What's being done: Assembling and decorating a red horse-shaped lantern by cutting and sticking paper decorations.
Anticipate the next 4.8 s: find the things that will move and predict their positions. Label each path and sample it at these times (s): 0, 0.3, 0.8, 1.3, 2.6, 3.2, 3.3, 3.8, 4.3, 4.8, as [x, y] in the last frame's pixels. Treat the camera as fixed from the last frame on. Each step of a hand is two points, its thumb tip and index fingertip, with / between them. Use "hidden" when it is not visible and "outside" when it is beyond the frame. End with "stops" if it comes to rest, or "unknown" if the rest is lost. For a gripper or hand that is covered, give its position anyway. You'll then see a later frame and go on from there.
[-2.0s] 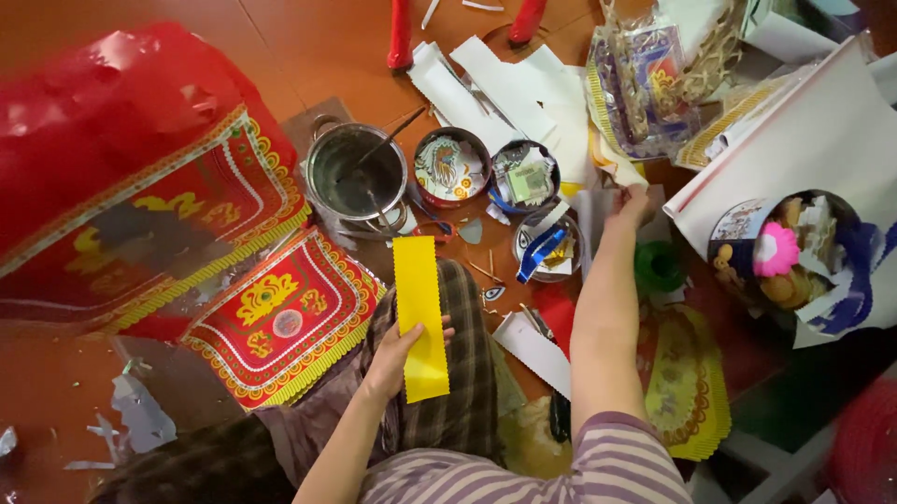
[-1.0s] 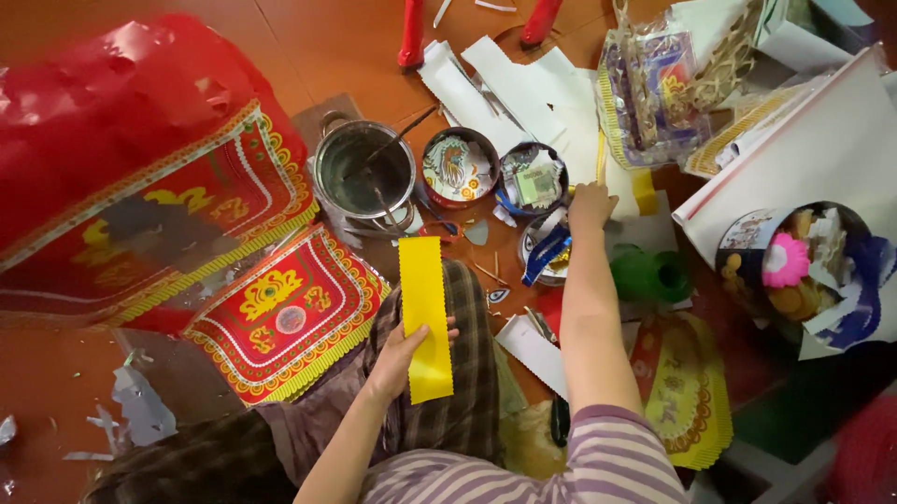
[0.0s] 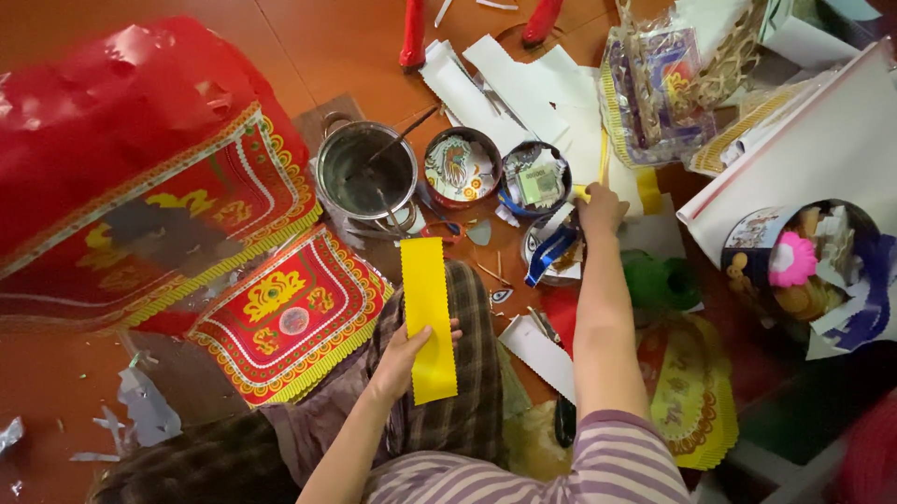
yellow paper strip with serrated edge: [428, 321] [427, 323] [425, 322] [377, 300] [211, 380] [211, 359] [210, 351] [206, 345] [212, 357] [202, 352]
yellow paper strip with white back: [614, 193] [614, 193] [615, 169] [447, 412] hidden hidden hidden hidden hidden hidden
left hand: [437, 321]/[437, 312] [437, 324]/[436, 315] [437, 325]/[434, 311] [381, 311]/[384, 290] [196, 387]/[190, 381] [196, 424]/[178, 412] [174, 423]/[157, 410] [142, 422]/[121, 411] [135, 454]/[98, 431] [138, 435]/[95, 423]
right hand: [580, 198]/[587, 192] [595, 190]/[596, 190] [660, 157]/[664, 157] [432, 369]/[434, 374] [212, 377]/[177, 349] [220, 293]/[220, 288] [224, 271]/[237, 263] [261, 250]/[275, 245] [267, 249]/[278, 244] [268, 266]/[274, 262]

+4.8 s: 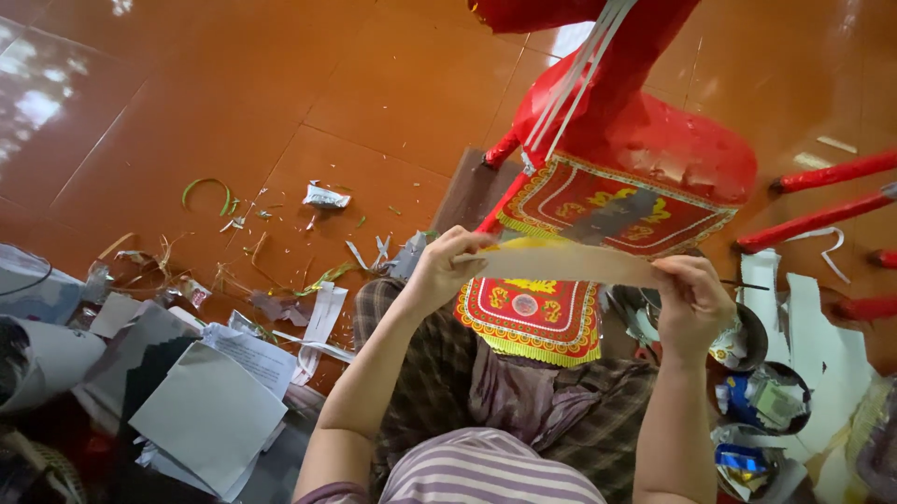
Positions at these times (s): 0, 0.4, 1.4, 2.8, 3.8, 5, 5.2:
yellow paper strip with serrated edge: [568, 263] [563, 266] [561, 314] [589, 329] [574, 301] [510, 288] [516, 282]
left hand: [487, 263]/[494, 237] [486, 262]/[495, 243] [531, 305]/[530, 284] [552, 335]/[563, 327] [478, 322]/[485, 312] [453, 306]/[453, 297] [454, 285]/[451, 272]
right hand: [650, 263]/[658, 265] [647, 273]/[653, 275] [602, 301]/[592, 290] [616, 303]/[608, 287] [652, 273]/[652, 266] [572, 267]/[566, 267] [586, 273]/[584, 273]

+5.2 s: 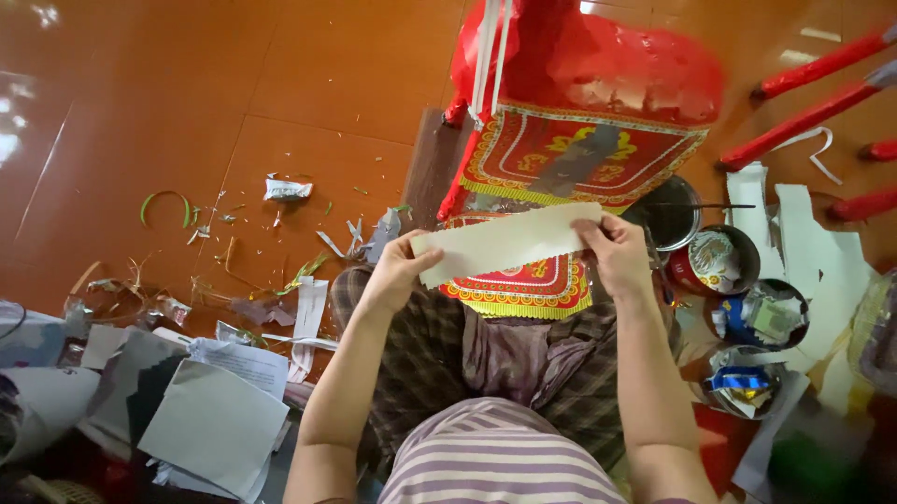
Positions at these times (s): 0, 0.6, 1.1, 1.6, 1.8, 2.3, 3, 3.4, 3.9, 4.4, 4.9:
yellow paper strip with serrated edge: [507, 242] [514, 240] [506, 256] [506, 304] [506, 316] [495, 329] [496, 314] [491, 324] [501, 311] [555, 274] [553, 287]
left hand: [446, 257]/[440, 244] [442, 246]/[440, 232] [430, 257]/[427, 255] [411, 311]/[415, 320] [408, 340]/[409, 349] [506, 339]/[517, 327] [506, 291]/[512, 294] [503, 312]/[511, 304] [505, 307]/[512, 304] [511, 309]/[513, 318] [499, 309]/[505, 296]
right hand: [577, 221]/[575, 222] [585, 235]/[588, 243] [583, 251]/[582, 248] [596, 296]/[589, 289] [603, 304]/[589, 303] [570, 289]/[554, 298] [501, 275]/[506, 276] [515, 271]/[520, 279] [520, 272]/[528, 283] [529, 273]/[534, 272] [542, 287]/[547, 291]

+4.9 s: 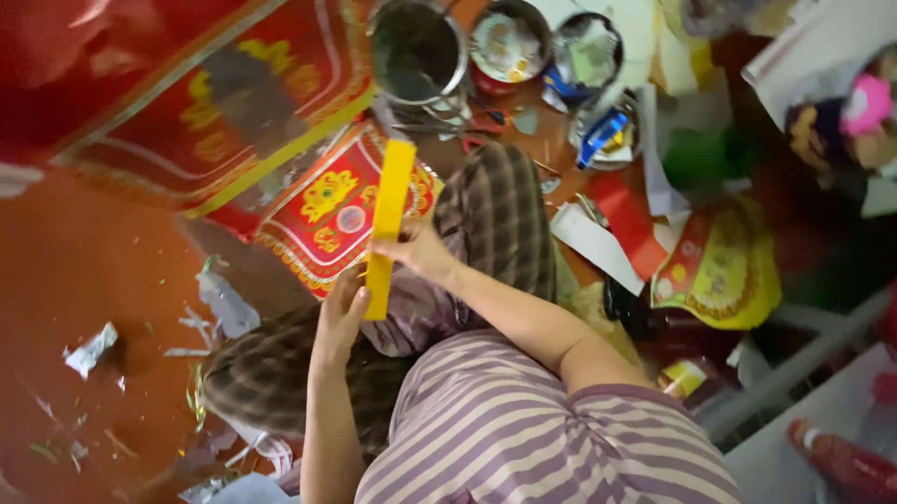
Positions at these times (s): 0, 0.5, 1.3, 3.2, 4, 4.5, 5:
yellow paper strip with serrated edge: [388, 228] [466, 260] [387, 284] [313, 371] [280, 422] [273, 387] [256, 385]
black scissors: [622, 304] [622, 304] hidden hidden [339, 371] [340, 359] [336, 370]
left hand: [367, 286]/[367, 266] [403, 297]/[408, 311] [375, 294]/[399, 252] [230, 315]/[231, 309] [187, 372]/[200, 373] [221, 377]/[245, 368] [207, 375]/[234, 374]
right hand: [371, 245]/[379, 243] [525, 204]/[527, 203] [473, 322]/[463, 319] [474, 277]/[450, 261] [339, 424]/[304, 358] [330, 408]/[303, 357] [326, 428]/[290, 369]

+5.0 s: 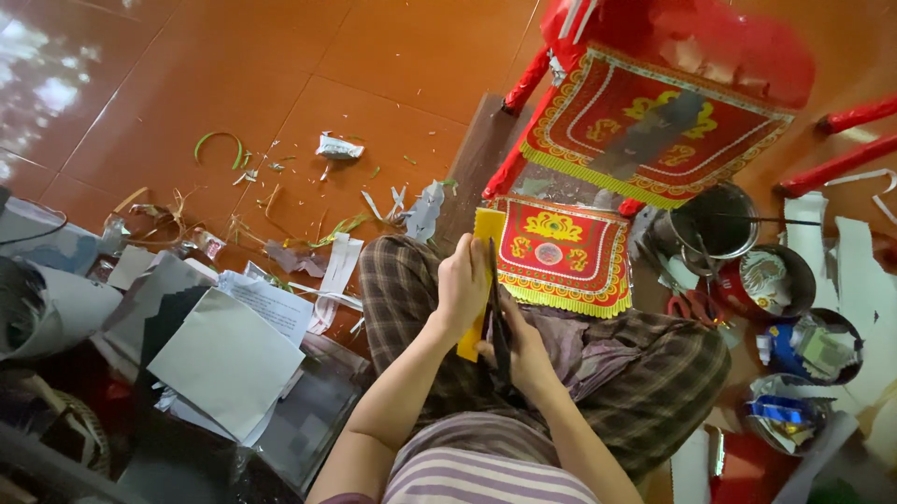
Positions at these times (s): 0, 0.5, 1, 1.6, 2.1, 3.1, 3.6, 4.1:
yellow paper strip with serrated edge: [484, 277] [492, 232] [499, 227] [491, 233] [492, 235] [490, 241] [520, 249] [588, 319]
black scissors: [498, 325] [496, 322] [502, 321] [497, 335] [498, 335] [497, 329] [657, 468] hidden
left hand: [477, 241]/[480, 258] [480, 244]/[478, 263] [482, 249]/[481, 266] [477, 244]/[477, 264] [478, 247]/[479, 266] [478, 239]/[479, 262] [522, 253]/[528, 235] [557, 346]/[583, 337]
right hand: [466, 347]/[488, 292] [460, 354]/[496, 283] [464, 344]/[491, 281] [464, 353]/[493, 284] [465, 353]/[488, 289] [471, 350]/[496, 296] [627, 456]/[657, 442] [654, 384]/[643, 375]

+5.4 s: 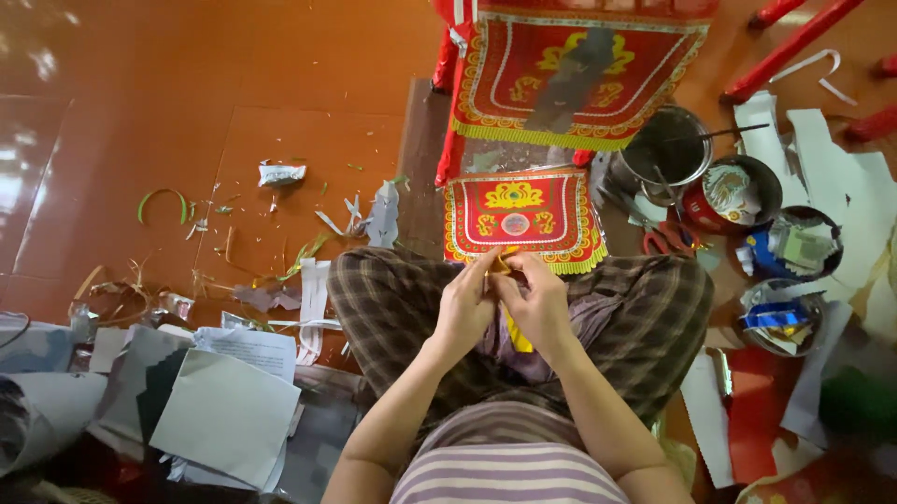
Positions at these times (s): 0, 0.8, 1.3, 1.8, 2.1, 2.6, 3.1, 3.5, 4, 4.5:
yellow paper strip with serrated edge: [513, 311] [493, 298] [494, 298] [491, 287] [519, 244] [532, 221] [521, 248] [528, 233] [512, 217] [508, 226]
glue brush: [663, 182] [663, 182] [663, 182] [663, 182] [663, 182] [663, 182] [663, 182] [663, 182] [662, 194] [630, 221]
left hand: [495, 287]/[501, 248] [495, 280]/[491, 245] [502, 286]/[494, 250] [457, 260]/[470, 253] [218, 312]/[227, 307] [402, 292]/[388, 252] [516, 241]/[522, 224] [520, 264]/[522, 254] [519, 254]/[513, 230] [515, 259]/[504, 243]
right hand: [487, 275]/[498, 266] [501, 276]/[501, 267] [502, 270]/[501, 264] [505, 275]/[506, 273] [602, 243]/[606, 243] [547, 230]/[544, 227] [516, 212]/[543, 185] [563, 172]/[574, 174] [653, 208]/[658, 194] [637, 229]/[624, 224]

